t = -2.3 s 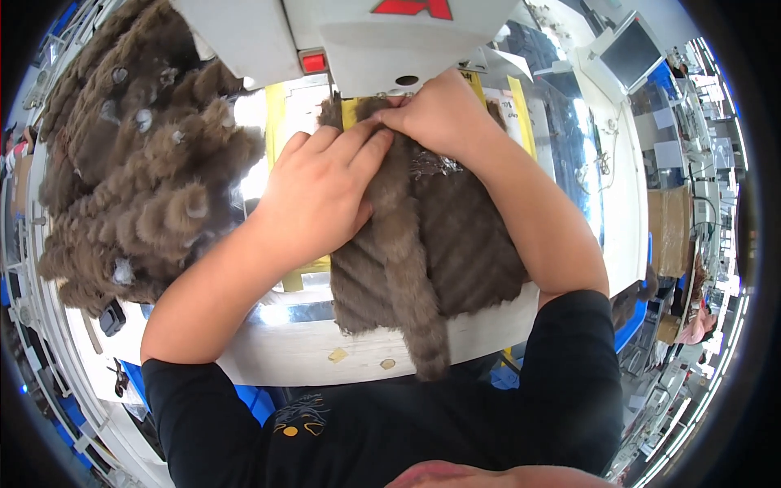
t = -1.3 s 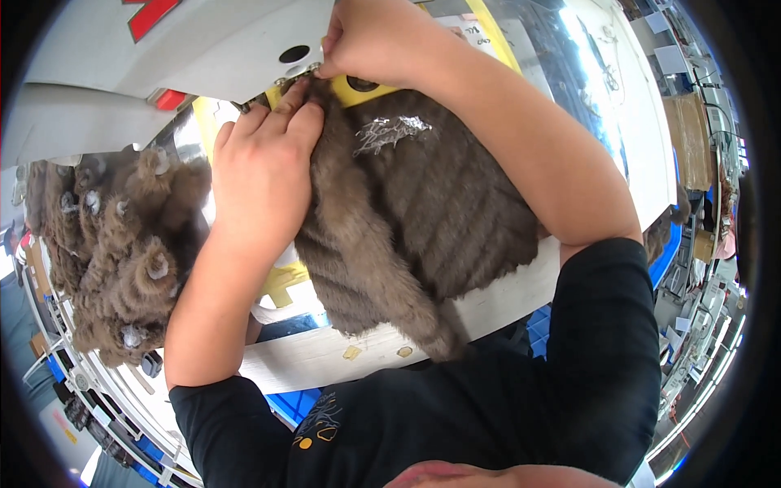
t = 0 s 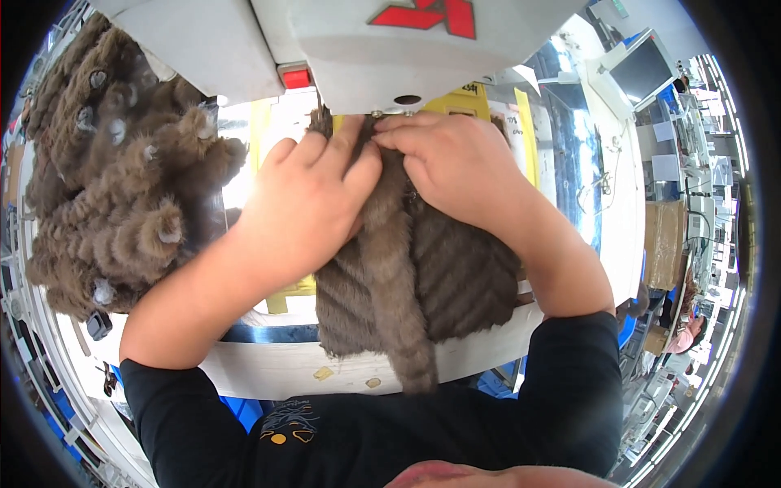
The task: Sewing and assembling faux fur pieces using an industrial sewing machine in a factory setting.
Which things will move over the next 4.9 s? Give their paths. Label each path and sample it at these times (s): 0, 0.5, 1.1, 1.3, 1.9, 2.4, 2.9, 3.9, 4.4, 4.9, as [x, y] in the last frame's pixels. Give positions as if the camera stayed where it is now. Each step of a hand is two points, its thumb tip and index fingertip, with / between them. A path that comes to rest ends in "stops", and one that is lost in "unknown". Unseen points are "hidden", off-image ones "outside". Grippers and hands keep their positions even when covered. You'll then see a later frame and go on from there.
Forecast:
long brown faux fur strip: [388, 259] [385, 260] [385, 265] [397, 266] [412, 265] [419, 260] [425, 249] [363, 264] [345, 259] [348, 268]
brown chevron faux fur panel: [427, 259] [424, 261] [429, 260] [437, 261] [447, 256] [452, 247] [456, 231] [412, 248] [396, 242] [399, 256]
left hand: [337, 206]/[366, 146] [329, 215]/[363, 148] [341, 211]/[371, 150] [345, 226]/[393, 160] [359, 248]/[404, 172] [368, 237]/[399, 150] [367, 214]/[390, 130] [311, 191]/[343, 110] [301, 184]/[335, 108] [302, 212]/[337, 131]
right hand: [406, 149]/[388, 140] [407, 150]/[387, 141] [420, 147]/[408, 145] [420, 148]/[404, 142] [435, 135]/[406, 130] [437, 118]/[405, 115] [439, 102]/[422, 96] [408, 149]/[372, 133] [402, 153]/[374, 145] [388, 173]/[380, 174]

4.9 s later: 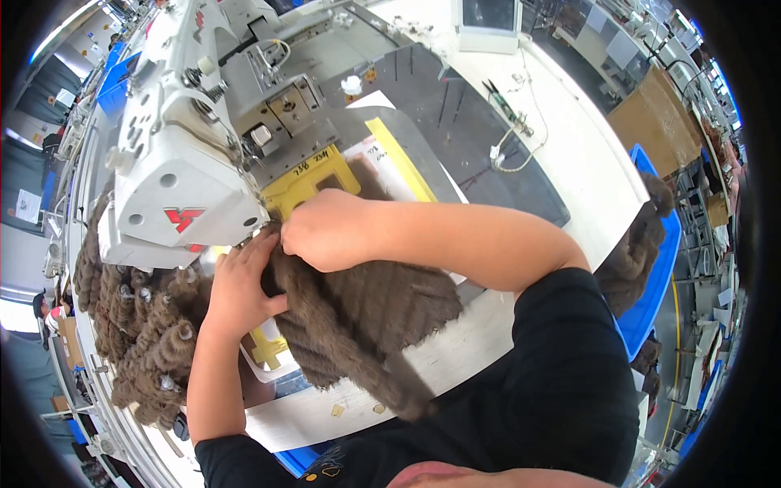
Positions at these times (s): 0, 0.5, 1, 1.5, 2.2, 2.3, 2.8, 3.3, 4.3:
long brown faux fur strip: [321, 323] [335, 320] [339, 329] [330, 315] [230, 375] [227, 379] [268, 381] [276, 396] [283, 331]
brown chevron faux fur panel: [364, 299] [369, 289] [366, 291] [367, 281] [302, 321] [300, 326] [299, 337] stops
left hand: [278, 298]/[271, 237] [292, 296]/[280, 232] [296, 304]/[276, 236] [352, 369]/[359, 347] [245, 444]/[227, 424] [237, 454]/[221, 433] [327, 461]/[299, 448] [328, 467]/[323, 473] [333, 315]/[312, 309]
right hand: [310, 248]/[310, 250] [320, 240]/[312, 244] [319, 247]/[301, 246] [313, 232]/[301, 234] [306, 257]/[294, 254] [302, 268]/[292, 266] [281, 422]/[317, 421] [312, 462]/[339, 462] [329, 307]/[332, 277]

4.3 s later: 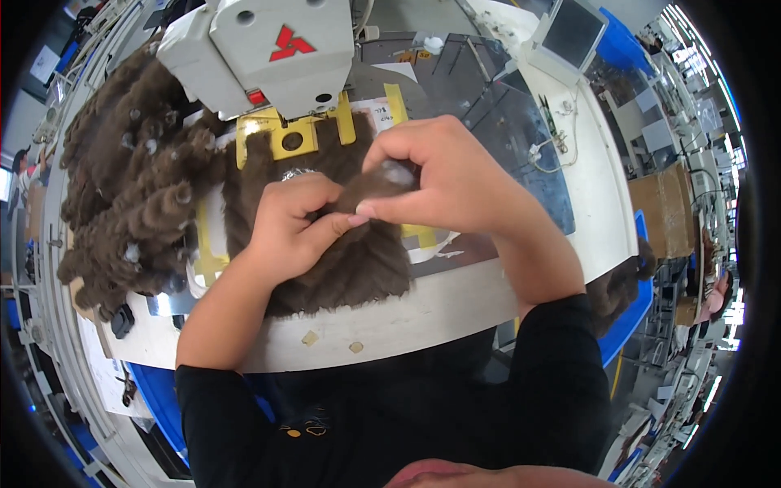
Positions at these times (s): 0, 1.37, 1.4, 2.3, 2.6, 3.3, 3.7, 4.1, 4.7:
long brown faux fur strip: [305, 226] [327, 246] [326, 243] [325, 242] [328, 238] [328, 239] [325, 236] [331, 236] [333, 233]
brown chevron faux fur panel: [323, 250] [316, 267] [315, 265] [315, 260] [318, 258] stops
left hand: [361, 227]/[339, 216] [322, 189]/[349, 164] [317, 191]/[345, 165] [311, 166]/[320, 154] [316, 161]/[319, 153] [316, 161]/[322, 152] [317, 161]/[322, 152] [316, 163]/[325, 147] [316, 163]/[326, 144]
right hand: [373, 210]/[384, 183] [344, 136]/[351, 131] [340, 136]/[347, 130] [338, 129]/[347, 116] [340, 128]/[353, 116] [343, 116]/[352, 109] [352, 116]/[352, 111] [367, 141]/[342, 137] [360, 142]/[345, 141]

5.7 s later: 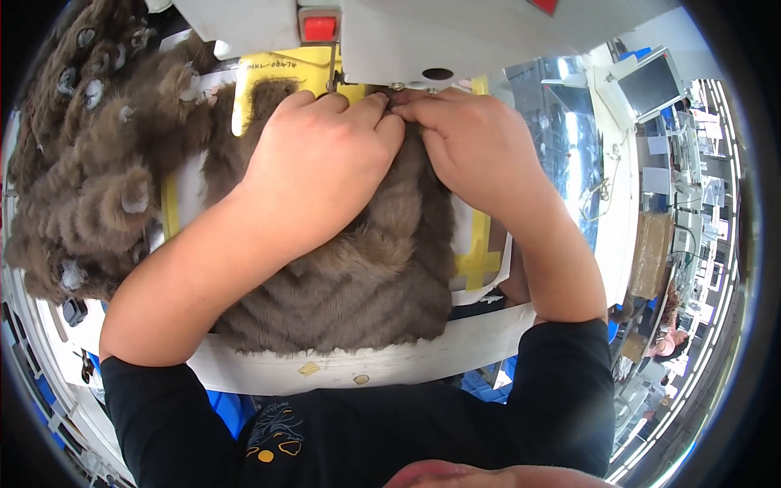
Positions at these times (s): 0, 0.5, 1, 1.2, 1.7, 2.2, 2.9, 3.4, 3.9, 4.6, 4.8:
long brown faux fur strip: [364, 256] [361, 258] [376, 255] [387, 259] [398, 253] [399, 233] [350, 235] [323, 225] [294, 226] [300, 248] [304, 257]
brown chevron faux fur panel: [336, 266] [357, 266] [341, 270] [339, 279] [338, 286] [342, 264] [325, 260] [376, 253] [379, 241] [385, 266] [389, 272]
left hand: [359, 148]/[369, 129] [363, 139]/[378, 122] [360, 172]/[393, 134] [365, 187]/[400, 140] [370, 187]/[392, 138] [364, 158]/[388, 119] [346, 142]/[364, 112] [323, 135]/[359, 86] [274, 142]/[342, 79] [283, 164]/[354, 95] [283, 172]/[351, 104]
right hand: [432, 121]/[409, 115] [438, 120]/[413, 112] [448, 115]/[410, 106] [450, 111]/[415, 104] [454, 105]/[418, 97] [445, 82]/[436, 75] [432, 83]/[413, 69] [428, 128]/[388, 107] [410, 132]/[376, 116] [410, 149]/[380, 136] [406, 154]/[383, 147]

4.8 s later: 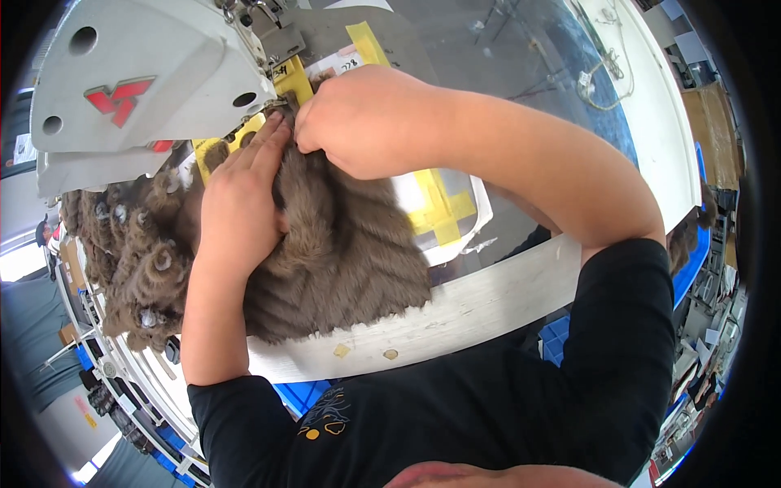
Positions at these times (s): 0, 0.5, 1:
brown chevron faux fur panel: [334, 254] [352, 250] [169, 372]
left hand: [264, 200]/[280, 128] [266, 191]/[288, 121] outside

